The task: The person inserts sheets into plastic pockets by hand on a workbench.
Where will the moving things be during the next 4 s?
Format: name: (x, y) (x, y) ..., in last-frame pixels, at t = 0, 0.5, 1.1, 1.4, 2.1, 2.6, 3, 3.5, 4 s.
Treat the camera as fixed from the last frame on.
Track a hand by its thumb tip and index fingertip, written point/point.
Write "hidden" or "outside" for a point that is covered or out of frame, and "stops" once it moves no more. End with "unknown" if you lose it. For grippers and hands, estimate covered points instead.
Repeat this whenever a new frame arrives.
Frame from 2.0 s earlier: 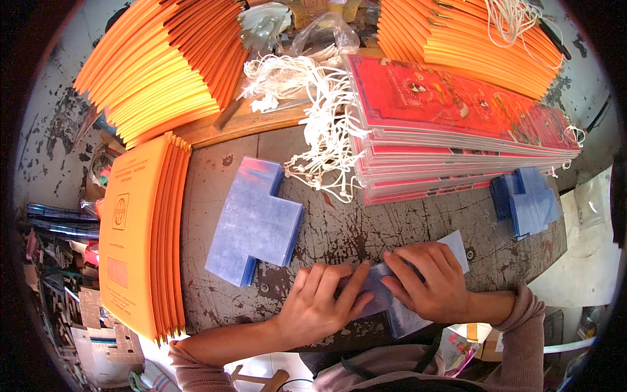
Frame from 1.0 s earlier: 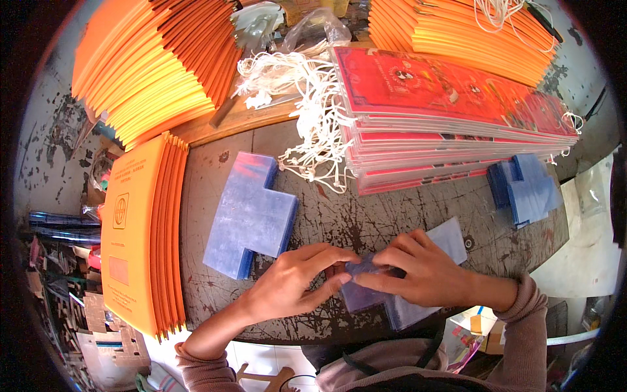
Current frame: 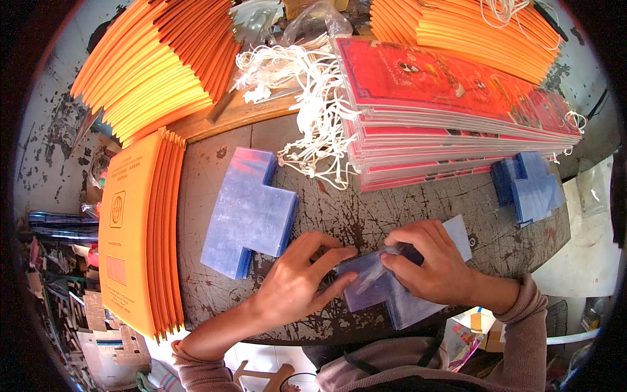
left hand: (348, 279)/(354, 252) (344, 280)/(356, 258) (357, 277)/(370, 243) (358, 278)/(375, 245) (356, 281)/(374, 252) (357, 281)/(376, 251) (356, 287)/(366, 270) (354, 283)/(358, 267) (353, 287)/(364, 260)
right hand: (393, 274)/(390, 262) (397, 279)/(394, 268) (400, 279)/(395, 267) (399, 272)/(399, 266) (398, 275)/(397, 264) (396, 277)/(388, 259) (396, 283)/(389, 277) (395, 276)/(394, 267) (397, 276)/(400, 269)

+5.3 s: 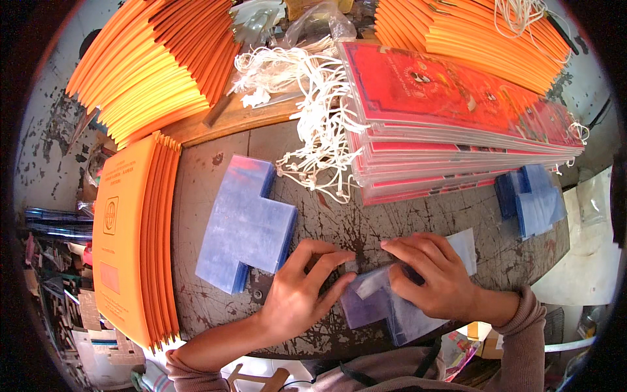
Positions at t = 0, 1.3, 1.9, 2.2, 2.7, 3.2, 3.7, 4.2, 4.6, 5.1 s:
clear T-shaped plastic pocket: (409, 282) (410, 282) (413, 280) (484, 220) (541, 201) stops
translucent T-shaped plastic pockets: hidden hidden hidden (419, 297) (419, 297) (410, 291) (411, 287) (412, 288) (404, 288) (405, 280)
left hand: (348, 277)/(350, 254) (348, 281)/(342, 259) (348, 281)/(350, 277) (352, 298)/(352, 262) (359, 294)/(358, 260) (360, 300)/(357, 274) (360, 302)/(358, 266) (356, 302)/(357, 270) (353, 299)/(348, 267) (334, 306)/(324, 269)
right hand: (399, 279)/(399, 276) (397, 275)/(407, 282) (397, 281)/(395, 272) (510, 219)/(512, 212) (558, 210)/(572, 207) (384, 292)/(388, 264) (388, 288)/(391, 262) (402, 295)/(392, 273) (426, 275)/(436, 240) (371, 312)/(393, 275)

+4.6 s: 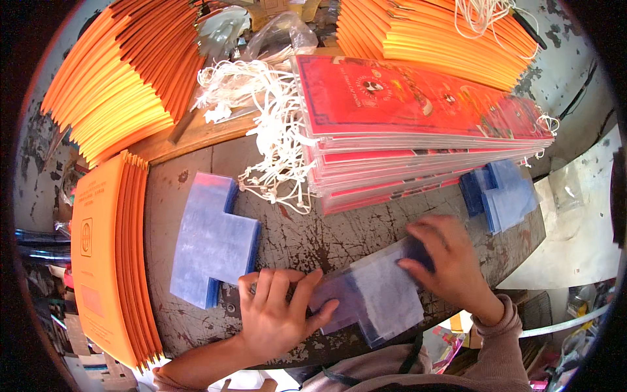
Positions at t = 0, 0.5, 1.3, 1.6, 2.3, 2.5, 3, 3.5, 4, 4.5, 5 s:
translucent T-shaped plastic pockets: (374, 292) (370, 285) (384, 292) (380, 285) (379, 283) (379, 284) (387, 283) (380, 285) stops
left hand: (328, 304)/(319, 274) (305, 313)/(293, 278) (339, 302)/(331, 266) (337, 311)/(331, 274) (324, 302)/(325, 277) (327, 303)/(327, 279) (322, 305)/(325, 279) (321, 305)/(326, 293) (329, 303)/(329, 276) (324, 311)/(332, 295) (327, 305)/(323, 280)
right hand: (398, 277)/(405, 242) (344, 317)/(361, 280) (357, 289)/(357, 258) (361, 295)/(357, 272) (368, 301)/(366, 291) (369, 301)/(366, 291) (368, 303)/(366, 289) (366, 298)/(359, 283) (368, 299)/(365, 289) (366, 300)/(360, 286) (365, 301)/(358, 289)

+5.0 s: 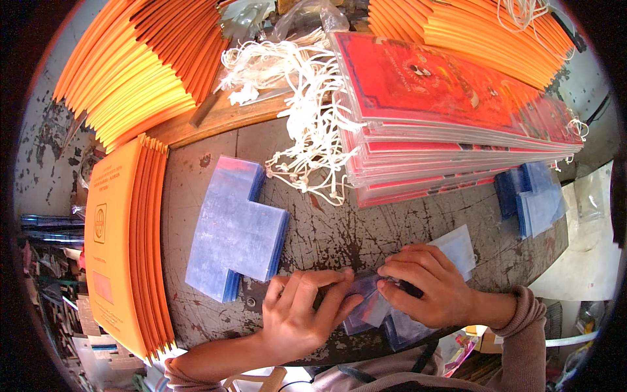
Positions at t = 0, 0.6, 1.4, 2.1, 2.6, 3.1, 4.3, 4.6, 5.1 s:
left hand: (349, 303)/(348, 278) (348, 296)/(345, 285) (348, 300)/(349, 284) (348, 298)/(346, 273) (353, 298)/(353, 274) (354, 307)/(359, 283) (351, 297)/(348, 274) (347, 296)/(341, 271) (344, 291)/(338, 283)

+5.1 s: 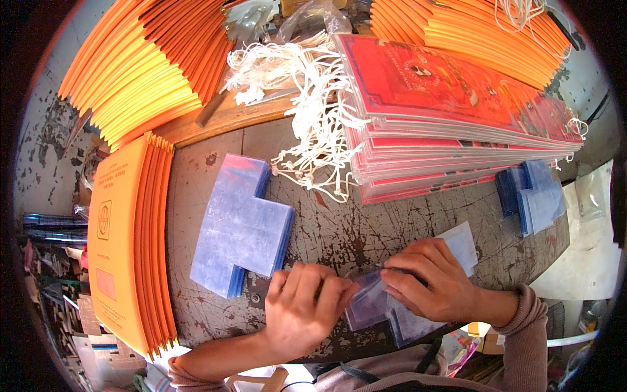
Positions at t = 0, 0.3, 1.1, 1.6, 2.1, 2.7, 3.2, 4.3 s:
left hand: (348, 288)/(342, 280) (344, 283)/(338, 273) (347, 291)/(345, 265) (356, 310)/(369, 298) (348, 295)/(350, 270) (350, 293)/(353, 271) (348, 293)/(350, 272) (343, 283)/(340, 272)

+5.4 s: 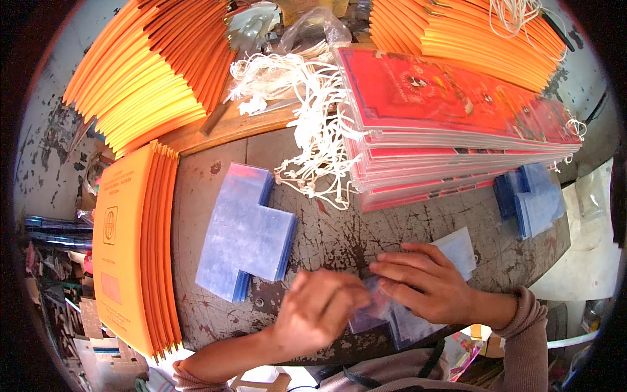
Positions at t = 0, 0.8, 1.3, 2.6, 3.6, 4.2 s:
left hand: (353, 297)/(355, 286) (344, 299)/(353, 276) (348, 294)/(349, 271) (337, 284)/(341, 250) (350, 298)/(354, 269) (357, 296)/(363, 276)

